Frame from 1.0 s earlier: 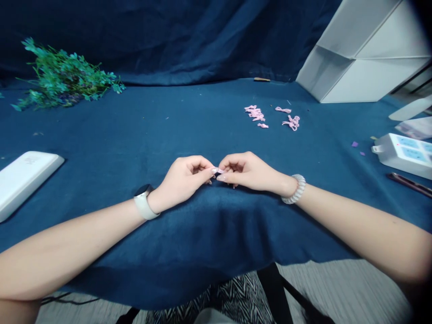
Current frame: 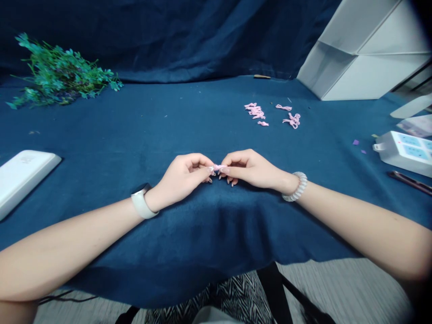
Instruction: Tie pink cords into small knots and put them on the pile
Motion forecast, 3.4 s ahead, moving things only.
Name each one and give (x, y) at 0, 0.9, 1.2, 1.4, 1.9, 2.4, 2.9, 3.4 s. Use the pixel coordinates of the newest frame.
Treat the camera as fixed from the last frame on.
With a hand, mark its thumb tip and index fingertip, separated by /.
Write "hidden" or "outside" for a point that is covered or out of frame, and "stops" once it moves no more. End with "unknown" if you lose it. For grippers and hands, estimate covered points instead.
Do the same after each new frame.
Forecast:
pink cord knot: (217, 167) (217, 171) (216, 172) (216, 172) (216, 172) (217, 172) (224, 153) (256, 126)
left hand: (217, 168)/(216, 171) (218, 172)/(217, 175) (219, 172)/(217, 176) (218, 172)/(217, 176) (218, 170)/(215, 177) (214, 170)/(215, 176) (210, 159)/(215, 164) (208, 163)/(216, 166)
right hand: (219, 173)/(222, 178) (217, 170)/(220, 174) (219, 170)/(221, 174) (220, 170)/(221, 175) (219, 170)/(221, 175) (220, 170)/(221, 174) (229, 150)/(228, 155) (261, 123)/(260, 126)

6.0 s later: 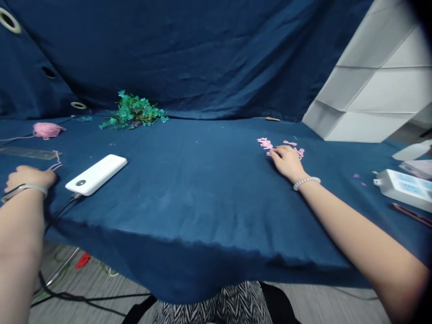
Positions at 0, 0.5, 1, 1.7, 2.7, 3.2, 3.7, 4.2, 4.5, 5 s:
pink cord: hidden hidden (156, 124) (235, 177) (235, 161) (234, 157) (235, 158) (236, 164) (240, 157) (239, 169)
right hand: (271, 152)/(269, 152) (270, 151)/(268, 152) (270, 150)/(270, 141) (238, 185)/(231, 184) (262, 159)/(264, 165) (268, 159)/(273, 164) (272, 155)/(284, 162) (272, 154)/(283, 161) (279, 142)/(287, 150) (291, 139)/(295, 153)

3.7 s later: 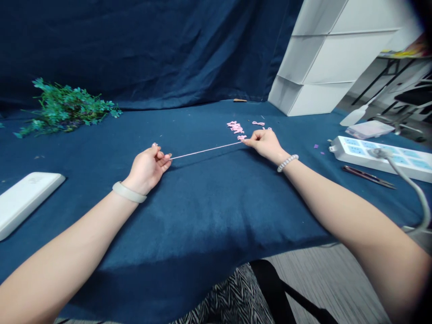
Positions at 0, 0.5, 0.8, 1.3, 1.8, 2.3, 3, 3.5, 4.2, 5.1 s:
pink cord: (205, 150) (207, 156) (208, 149) (205, 164) (205, 174) (200, 191) (193, 213) (195, 209) (194, 205) (193, 210)
left hand: (157, 146)/(160, 150) (170, 151)/(170, 155) (163, 142)/(165, 147) (161, 143)/(163, 147) (183, 161)/(180, 165) (181, 143)/(180, 151) (208, 173)/(204, 178) (208, 176)/(207, 169) (209, 180)/(204, 183) (213, 180)/(205, 191)
right hand: (242, 140)/(254, 146) (242, 139)/(253, 145) (246, 125)/(255, 133) (254, 120)/(261, 136) (232, 145)/(244, 148) (228, 187)/(232, 190) (209, 179)/(207, 182) (211, 177)/(208, 180) (210, 179)/(210, 181) (206, 186)/(202, 178)

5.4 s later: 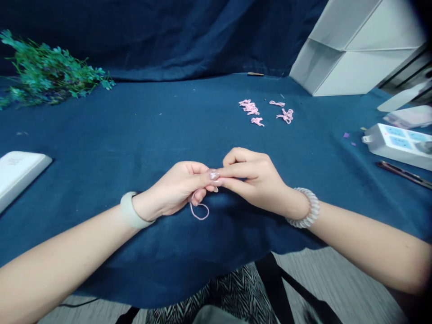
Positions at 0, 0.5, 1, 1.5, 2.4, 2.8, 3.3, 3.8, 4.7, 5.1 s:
pink cord: (199, 209) (205, 181) (224, 153) (229, 145) (232, 168) (233, 174) (236, 171) (227, 172) (213, 185) (217, 188)
left hand: (225, 174)/(213, 185) (220, 165)/(219, 176) (218, 164)/(219, 174) (215, 160)/(209, 177) (222, 211)/(219, 213) (228, 226)/(231, 229) (231, 220)/(236, 226) (230, 213)/(235, 220) (216, 163)/(214, 147) (226, 172)/(219, 173)
right hand: (215, 179)/(212, 181) (228, 154)/(227, 159) (242, 132)/(241, 139) (249, 126)/(248, 132) (239, 135)/(239, 140) (234, 140)/(234, 145) (237, 140)/(240, 147) (231, 146)/(235, 153) (228, 172)/(226, 176) (228, 171)/(223, 176)

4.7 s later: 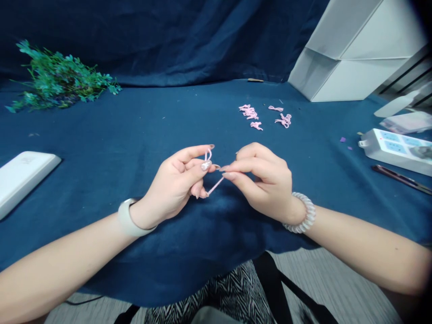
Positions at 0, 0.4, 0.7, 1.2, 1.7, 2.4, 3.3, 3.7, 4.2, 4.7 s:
pink cord: (211, 184) (215, 187) (217, 189) (218, 192) (221, 195) (213, 201) (221, 172) (219, 165) (219, 169) (222, 168)
left hand: (214, 164)/(213, 149) (223, 172)/(217, 174) (223, 173)/(219, 181) (225, 176)/(218, 190) (227, 181)/(218, 193) (227, 179)/(216, 197) (221, 173)/(217, 170) (215, 166)/(208, 161) (209, 157)/(215, 154) (224, 171)/(231, 177)
right hand: (226, 173)/(223, 176) (225, 171)/(221, 176) (225, 170)/(220, 174) (222, 175)/(220, 180) (221, 178)/(220, 180) (217, 184)/(208, 181) (228, 158)/(229, 165) (231, 155)/(231, 163) (225, 161)/(223, 166) (227, 157)/(224, 162)

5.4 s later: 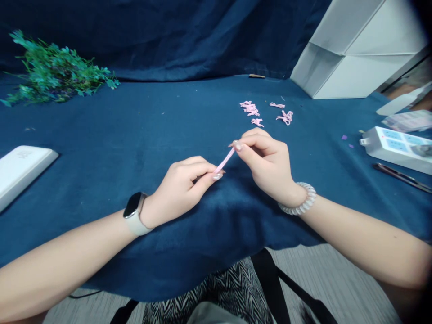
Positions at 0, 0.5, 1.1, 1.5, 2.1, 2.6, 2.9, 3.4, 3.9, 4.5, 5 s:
pink cord: (225, 160) (225, 168) (221, 168) (214, 155) (206, 150) (211, 153) (213, 156) (215, 158) (214, 158) (216, 160) (218, 163)
left hand: (220, 175)/(223, 177) (217, 190)/(222, 188) (230, 200)/(234, 194) (218, 171)/(219, 165) (206, 145)/(201, 136) (210, 149)/(201, 142) (212, 150)/(203, 146) (214, 153)/(210, 150) (209, 153)/(204, 149) (215, 154)/(205, 152) (223, 163)/(212, 163)
right hand: (234, 146)/(232, 152) (228, 150)/(228, 157) (218, 160)/(221, 171) (217, 157)/(218, 166) (217, 152)/(217, 159) (221, 152)/(219, 159) (221, 154)/(220, 161) (221, 157)/(217, 160) (220, 163)/(220, 157) (221, 162)/(222, 168) (222, 162)/(222, 167)

